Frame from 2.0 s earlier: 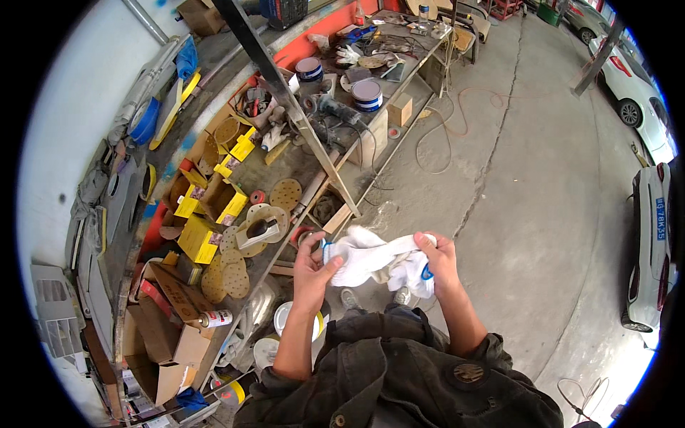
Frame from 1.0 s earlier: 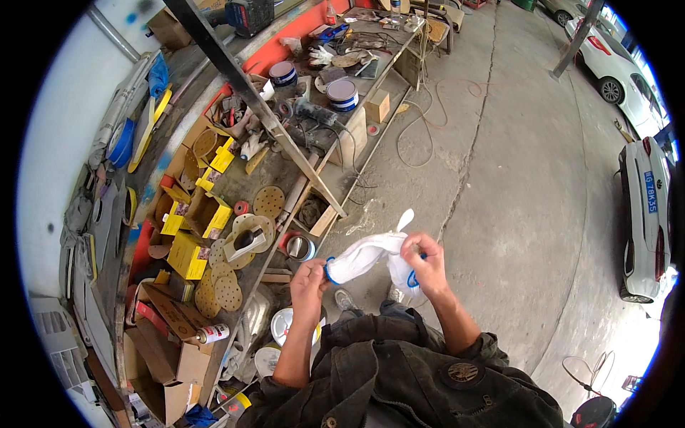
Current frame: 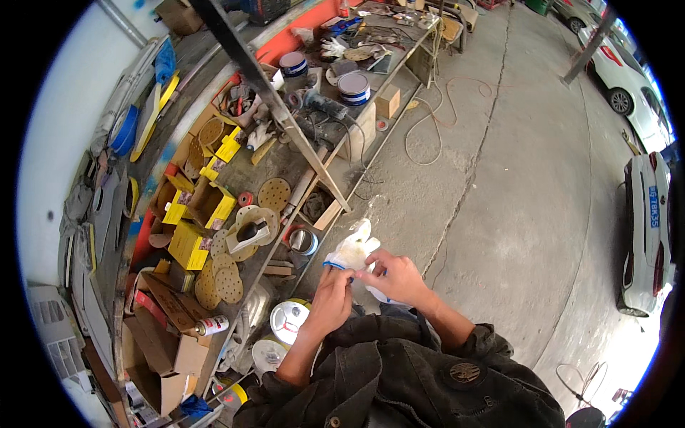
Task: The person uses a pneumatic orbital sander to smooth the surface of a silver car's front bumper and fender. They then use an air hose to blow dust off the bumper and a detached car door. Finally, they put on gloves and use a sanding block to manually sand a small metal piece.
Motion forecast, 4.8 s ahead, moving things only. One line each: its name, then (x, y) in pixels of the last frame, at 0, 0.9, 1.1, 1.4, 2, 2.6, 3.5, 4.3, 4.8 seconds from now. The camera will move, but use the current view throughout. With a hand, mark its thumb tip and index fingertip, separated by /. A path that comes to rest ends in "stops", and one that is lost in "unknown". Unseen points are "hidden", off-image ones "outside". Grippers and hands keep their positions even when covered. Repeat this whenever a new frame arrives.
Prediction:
yellow-stained metal scraper: hidden (121, 209) (121, 209) (121, 209) (121, 209) (121, 209) (121, 209) (189, 156) (522, 227)
dark metal scraper: hidden (117, 214) (117, 214) (117, 214) (117, 214) (117, 214) (117, 214) (181, 171) (514, 229)
left hand: (347, 288)/(352, 270) (332, 288)/(327, 278) (314, 280)/(314, 276) (292, 275)/(295, 258) (277, 238)/(292, 222) (301, 209)/(310, 192) (260, 252)/(272, 235) (268, 247)/(285, 232) (495, 216)/(499, 211)
right hand: (363, 275)/(374, 264) (336, 272)/(339, 269) (329, 293)/(332, 290) (319, 297)/(319, 292) (329, 338)/(327, 333) (306, 282)/(318, 275) (124, 216)/(109, 208) (187, 180)/(218, 182) (527, 234)/(518, 238)

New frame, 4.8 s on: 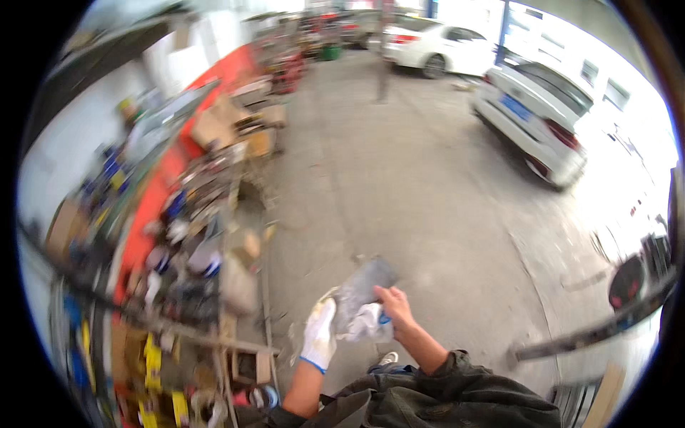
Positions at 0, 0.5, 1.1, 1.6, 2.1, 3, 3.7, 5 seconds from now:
yellow-stained metal scraper: (366, 286) (485, 233) (537, 193) (557, 184) hidden hidden hidden hidden
dark metal scraper: (360, 293) (480, 233) (535, 192) (557, 183) hidden hidden hidden (621, 174)
left hand: (330, 302)/(336, 293) (473, 229)/(473, 234) (530, 172)/(536, 186) (556, 167)/(558, 175) (583, 198)/(581, 210) (601, 186)/(601, 187) (614, 186)/(614, 190) (627, 182)/(625, 182)
right hand: (375, 286)/(371, 295) (487, 243)/(482, 246) (536, 203)/(534, 205) (556, 199)/(556, 201) (595, 209)/(592, 208) (605, 199)/(607, 193) (620, 202)/(618, 199) (628, 184)/(627, 184)

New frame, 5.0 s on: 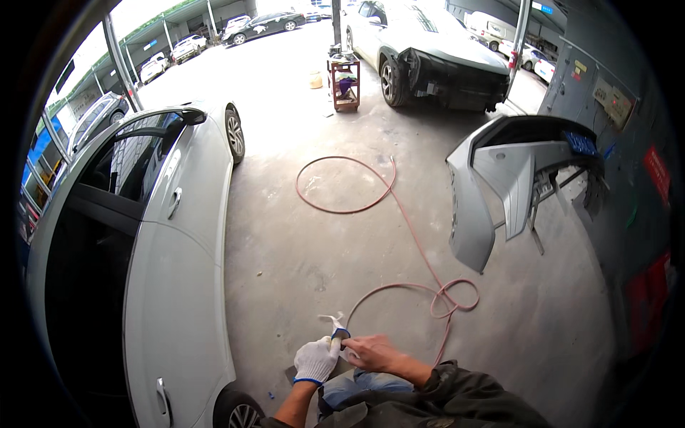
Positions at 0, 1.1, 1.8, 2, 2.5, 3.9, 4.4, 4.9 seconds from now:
yellow-stained metal scraper: hidden (321, 160) (323, 99) (318, 90) hidden (299, 49) (298, 46) (297, 41)
dark metal scraper: (294, 376) (295, 161) (305, 100) (301, 90) (297, 73) (292, 49) (292, 48) (293, 40)
left hand: (338, 342)/(331, 348) (330, 150)/(322, 156) (329, 93)/(324, 98) (324, 84)/(320, 89) (315, 67)/(313, 72) (289, 47)/(289, 48) (290, 46)/(290, 48) (294, 39)/(293, 40)
right hand: (352, 356)/(348, 346) (330, 143)/(322, 146) (328, 85)/(323, 86) (326, 77)/(320, 77) (321, 62)/(311, 64) (299, 48)/(301, 49) (297, 45)/(298, 46) (296, 40)/(297, 41)

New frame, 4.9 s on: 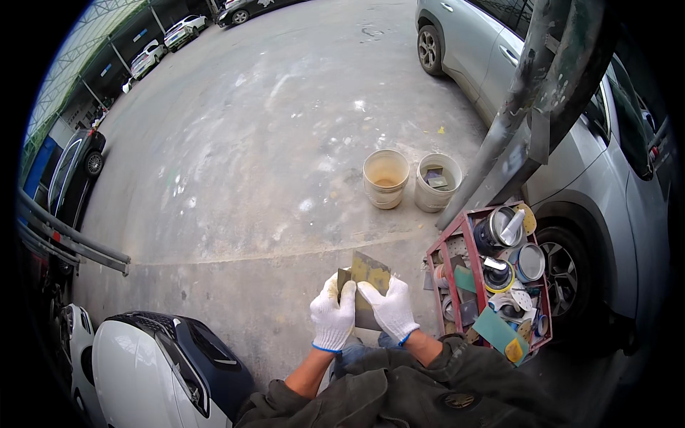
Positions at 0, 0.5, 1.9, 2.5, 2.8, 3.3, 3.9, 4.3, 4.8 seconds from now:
yellow-stained metal scraper: (370, 287) (335, 270) (340, 256) (348, 259) (347, 253) (341, 257) (350, 265) (354, 264) (366, 258)
dark metal scraper: (346, 287) (335, 314) (344, 307) (337, 287) (322, 259) (330, 310) (332, 300) (330, 280) (339, 262)
left hand: (350, 284)/(343, 273) (328, 288)/(327, 285) (328, 282)/(328, 270) (328, 259)/(328, 253) (330, 252)/(326, 243) (336, 280)/(335, 273) (336, 273)/(334, 262) (328, 262)/(331, 260) (355, 266)/(348, 242)
right hand: (364, 284)/(363, 278) (334, 276)/(336, 266) (340, 257)/(341, 253) (347, 251)/(350, 245) (344, 248)/(350, 239) (340, 262)/(344, 252) (346, 266)/(349, 257) (348, 257)/(350, 250) (370, 242)/(357, 244)

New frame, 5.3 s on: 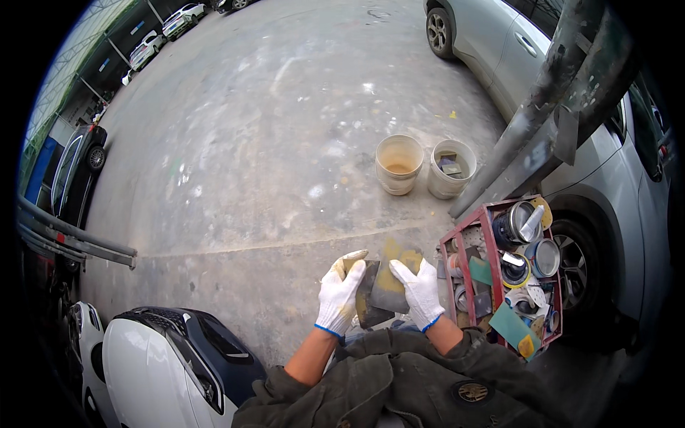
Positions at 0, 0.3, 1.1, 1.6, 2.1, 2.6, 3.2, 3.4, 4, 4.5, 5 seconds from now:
yellow-stained metal scraper: (395, 275) (394, 274) (384, 274) (371, 273) (380, 263) (369, 266) (365, 264) (370, 262) (366, 262) (381, 257) (381, 271)
dark metal scraper: (370, 295) (363, 289) (355, 269) (351, 317) (360, 296) (353, 317) (348, 318) (351, 314) (348, 319) (358, 295) (347, 274)
left hand: (360, 262)/(362, 256) (361, 271)/(360, 260) (362, 266)/(355, 255) (361, 280)/(357, 278) (360, 263)/(359, 258) (362, 282)/(356, 280) (354, 283)/(354, 277) (355, 279)/(355, 272) (357, 283)/(355, 274) (358, 274)/(355, 271) (355, 271)/(349, 268)
right hand: (394, 264)/(395, 259) (390, 264)/(392, 260) (378, 272)/(379, 265) (370, 277)/(373, 269) (375, 256)/(374, 252) (368, 269)/(370, 263) (362, 270)/(365, 258) (364, 264)/(366, 255) (361, 262)/(364, 255) (375, 248)/(377, 242) (374, 267)/(374, 262)

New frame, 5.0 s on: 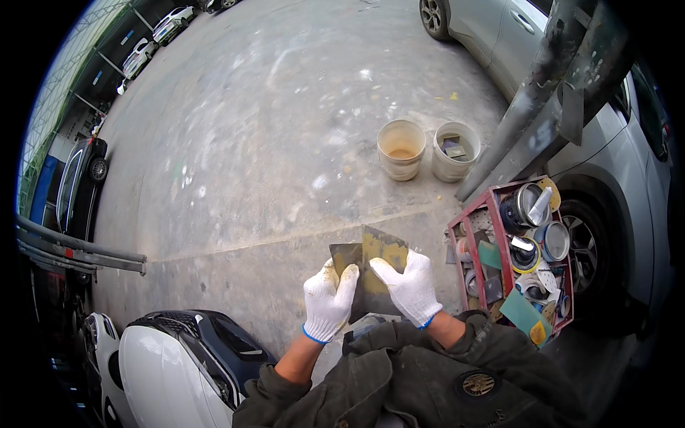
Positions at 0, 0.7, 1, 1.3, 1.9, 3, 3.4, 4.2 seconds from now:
yellow-stained metal scraper: (383, 265) (360, 274) (374, 261) (360, 261) (377, 277) (376, 273) (370, 280) (377, 265)
dark metal scraper: (348, 271) (350, 320) (358, 298) (355, 316) (340, 265) (348, 266) (354, 313) (350, 262)
left hand: (356, 267)/(350, 264) (361, 289)/(354, 292) (361, 276)/(360, 273) (363, 287)/(361, 286) (348, 267)/(341, 259) (357, 274)/(357, 265) (360, 295)/(359, 284) (362, 273)/(360, 263)
right hand: (375, 262)/(376, 256) (365, 278)/(364, 269) (368, 260)/(369, 252) (363, 265)/(364, 257) (373, 266)/(375, 261) (369, 269)/(369, 265) (367, 284)/(370, 277) (372, 264)/(371, 257)

